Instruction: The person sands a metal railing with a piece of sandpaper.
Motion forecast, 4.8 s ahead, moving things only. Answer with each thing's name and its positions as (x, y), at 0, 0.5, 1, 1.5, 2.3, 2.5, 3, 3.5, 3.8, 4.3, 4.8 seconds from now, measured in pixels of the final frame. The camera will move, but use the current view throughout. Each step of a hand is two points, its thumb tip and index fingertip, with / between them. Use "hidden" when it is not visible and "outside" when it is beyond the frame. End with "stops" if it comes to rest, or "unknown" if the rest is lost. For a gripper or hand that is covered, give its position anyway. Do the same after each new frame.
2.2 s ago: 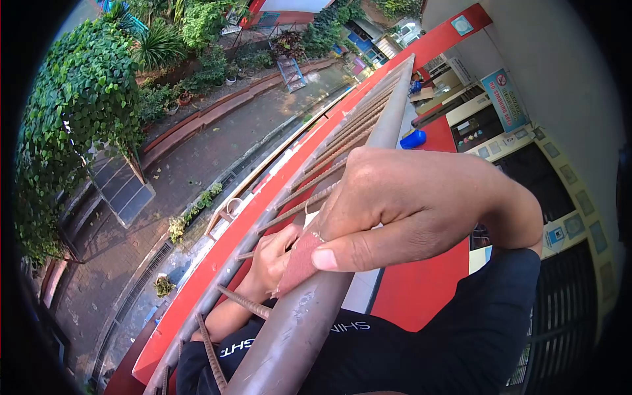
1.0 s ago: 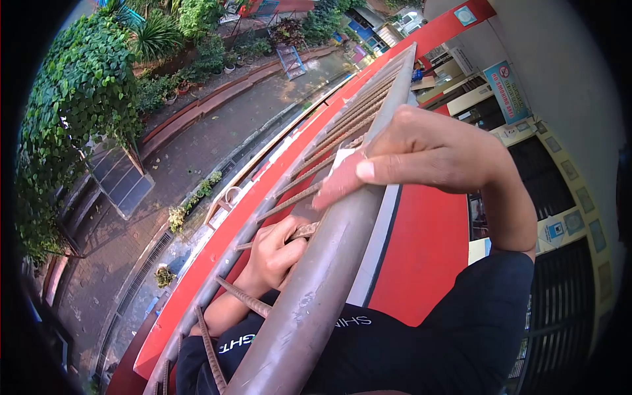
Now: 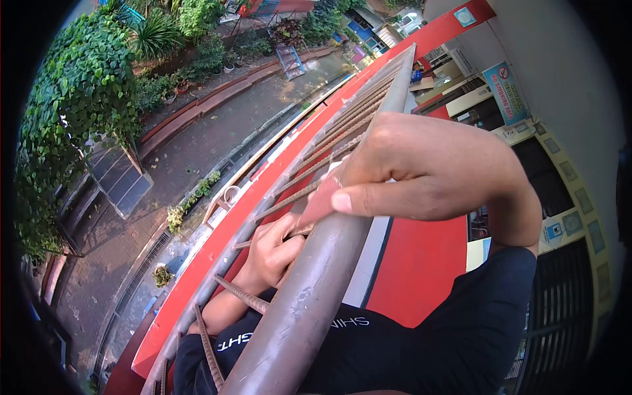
folded red sandpaper with white backing: (321, 199) (371, 125) (348, 148) (337, 211) (386, 86) (372, 135) (358, 150) (395, 101) (378, 109) (390, 100) (371, 179)
worn, frayed brown sandpaper: (299, 230) (252, 237) (258, 274) (252, 307) (252, 302) (253, 301) (260, 284) (263, 280) stops
left hand: (313, 258)/(301, 248) (230, 230)/(260, 236) (274, 284)/(268, 247) (274, 292)/(254, 283) (261, 305)/(256, 286) (268, 299)/(255, 284) (278, 276)/(266, 257) (283, 282)/(263, 258) (291, 278)/(273, 259) (309, 272)/(277, 264) (296, 278)/(269, 262)
right hand: (354, 178)/(387, 178) (375, 131)/(367, 132) (360, 134)/(345, 145) (365, 174)/(351, 190) (389, 94)/(379, 100) (398, 119)/(371, 120) (412, 109)/(394, 106) (402, 118)/(379, 109) (393, 125)/(365, 121) (401, 113)/(378, 109) (394, 136)/(362, 129)

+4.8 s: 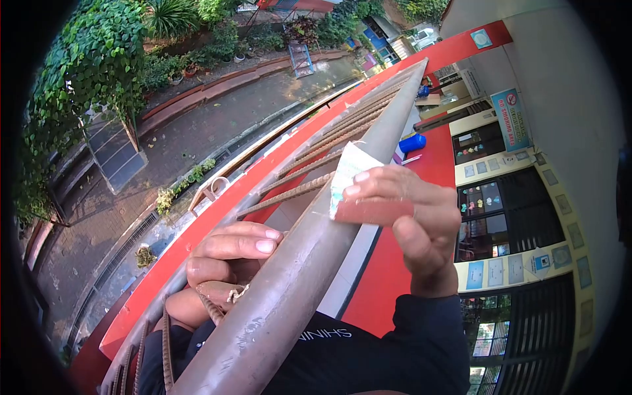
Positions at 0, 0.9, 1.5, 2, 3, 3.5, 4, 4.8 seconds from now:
folded red sandpaper with white backing: (359, 192) (355, 189) (366, 173) (400, 151) (303, 218) (318, 215) (391, 156) (312, 186)
worn, frayed brown sandpaper: (225, 293) (226, 289) (223, 291) (223, 291) (221, 293) (220, 294) (217, 292) (261, 243)
left hand: (256, 295)/(229, 271) (200, 329)/(236, 272) (216, 295)/(231, 273) (221, 295)/(238, 270) (219, 305)/(232, 277) (232, 301)/(232, 277) (227, 303)/(231, 278) (250, 242)/(275, 238)
right hand: (393, 146)/(356, 134) (393, 167)/(355, 149) (398, 170)/(366, 144) (398, 195)/(383, 157) (341, 209)/(304, 196) (359, 253)/(312, 210) (380, 219)/(362, 173) (345, 186)/(325, 177)

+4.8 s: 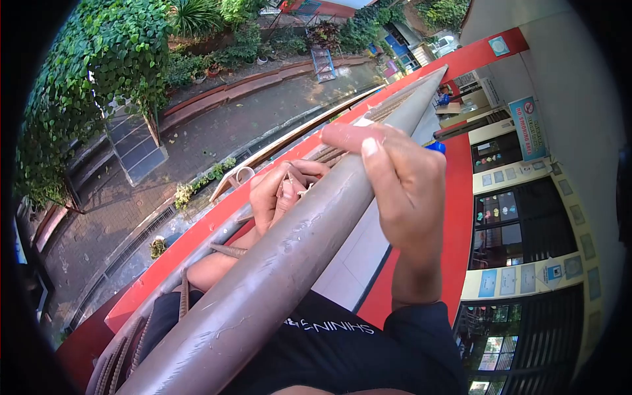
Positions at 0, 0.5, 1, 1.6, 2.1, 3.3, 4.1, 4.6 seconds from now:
folded red sandpaper with white backing: (348, 135) (325, 216) (400, 147) (441, 138) (379, 170) (378, 191) (438, 135) (382, 194)
worn, frayed brown sandpaper: (299, 188) (294, 175) (301, 163) (294, 189) (274, 267) (261, 264) (256, 249) (268, 259)
left hand: (292, 181)/(310, 189) (274, 164)/(293, 152) (284, 151)/(302, 154) (276, 169)/(281, 158) (271, 286)/(254, 260) (259, 266)/(248, 243) (254, 252)/(235, 234) (268, 261)/(248, 245)
right hand: (374, 133)/(358, 130) (369, 151)/(353, 150) (369, 199)/(354, 152) (424, 148)/(411, 116) (399, 172)/(407, 152) (377, 194)/(394, 182) (420, 140)/(428, 122) (364, 206)/(379, 199)

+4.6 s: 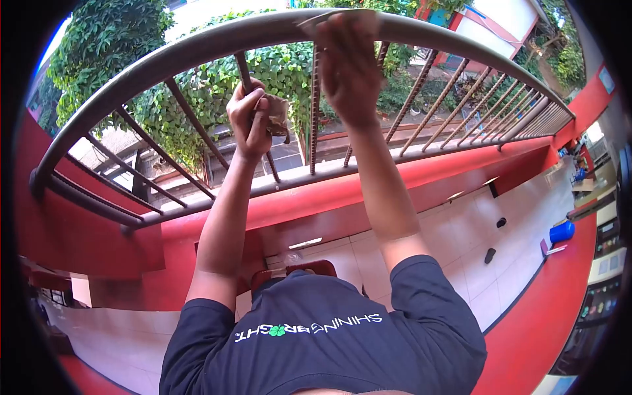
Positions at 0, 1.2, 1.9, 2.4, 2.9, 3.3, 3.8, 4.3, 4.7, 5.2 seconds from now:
folded red sandpaper with white backing: (341, 24) (246, 33) (239, 34) (231, 39) (133, 95) (363, 90) (415, 128) (185, 52) (198, 51) (153, 71)
worn, frayed brown sandpaper: (275, 116) (262, 176) (252, 168) (258, 162) (261, 163) (263, 164) (221, 154) (204, 119) (197, 131) (195, 134)
left hand: (268, 100)/(265, 95) (259, 157)/(268, 151) (249, 148)/(263, 148) (250, 135)/(268, 133) (267, 150)/(277, 143) (257, 146)/(275, 137) (208, 145)/(209, 147) (191, 96)/(195, 97) (180, 112)/(197, 99) (181, 113)/(197, 93)
right hand: (337, 43)/(332, 22) (224, 64)/(216, 41) (216, 58)/(224, 34) (213, 42)/(226, 7) (168, 84)/(160, 65) (367, 101)/(364, 88) (433, 129)/(430, 119) (197, 37)/(213, 27) (166, 67)/(190, 70) (157, 89)/(143, 67)

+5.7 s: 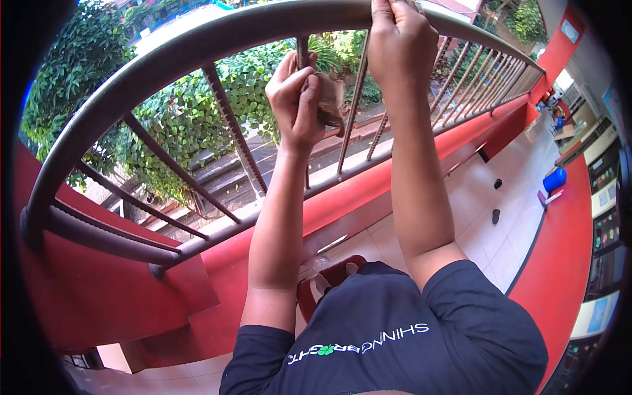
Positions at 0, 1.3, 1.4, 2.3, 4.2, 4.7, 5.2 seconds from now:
folded red sandpaper with white backing: (397, 3) (434, 32) (389, 17) hidden hidden (236, 16) outside
worn, frayed brown sandpaper: (331, 102) (330, 107) (325, 109) (303, 110) (306, 105) (309, 102) (311, 99)
left hand: (318, 78)/(316, 73) (321, 84)/(319, 74) (316, 85)/(316, 73) (287, 89)/(307, 62) (295, 84)/(313, 79) (297, 93)/(302, 72) (314, 88)/(310, 70)
right hand: outside (429, 34)/(421, 15) (363, 45)/(363, 17) (362, 38)/(363, 3) (381, 14)/(373, 20) (269, 16)/(275, 23) outside/(306, 0)

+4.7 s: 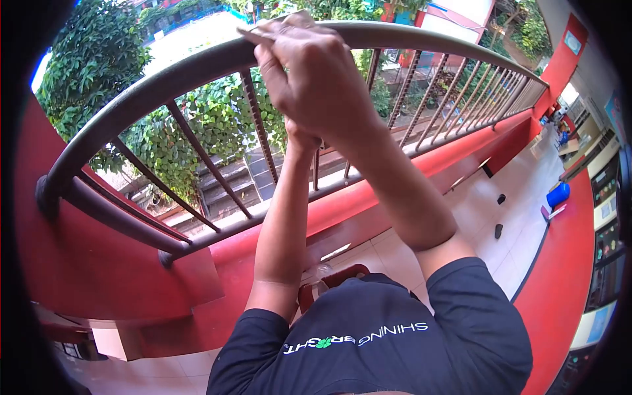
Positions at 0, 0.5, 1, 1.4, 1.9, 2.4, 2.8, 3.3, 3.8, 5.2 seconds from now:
folded red sandpaper with white backing: (272, 33) (350, 11) (240, 30) (322, 16) (393, 37) (398, 41) (439, 51) (428, 43) (452, 49) (495, 58)
worn, frayed brown sandpaper: (324, 107) (326, 105) (326, 113) (326, 119) (331, 113) (327, 112) (329, 114) (324, 112) (321, 123) (309, 124)
left hand: (314, 99)/(319, 82) (328, 96)/(326, 81) (318, 92)/(334, 94) (329, 89)/(339, 89) (322, 94)/(332, 82) (317, 92)/(329, 78) (321, 94)/(330, 81) (313, 93)/(324, 77) (309, 93)/(317, 78) (293, 104)/(293, 101)
right hand: (298, 36)/(301, 41) (330, 15)/(325, 24) (259, 31)/(266, 41) (300, 26)/(305, 36) (399, 55)/(397, 37) (401, 60)/(405, 40) (405, 63)/(408, 44) (426, 61)/(428, 42) (442, 64)/(445, 49) (465, 57)/(464, 44)

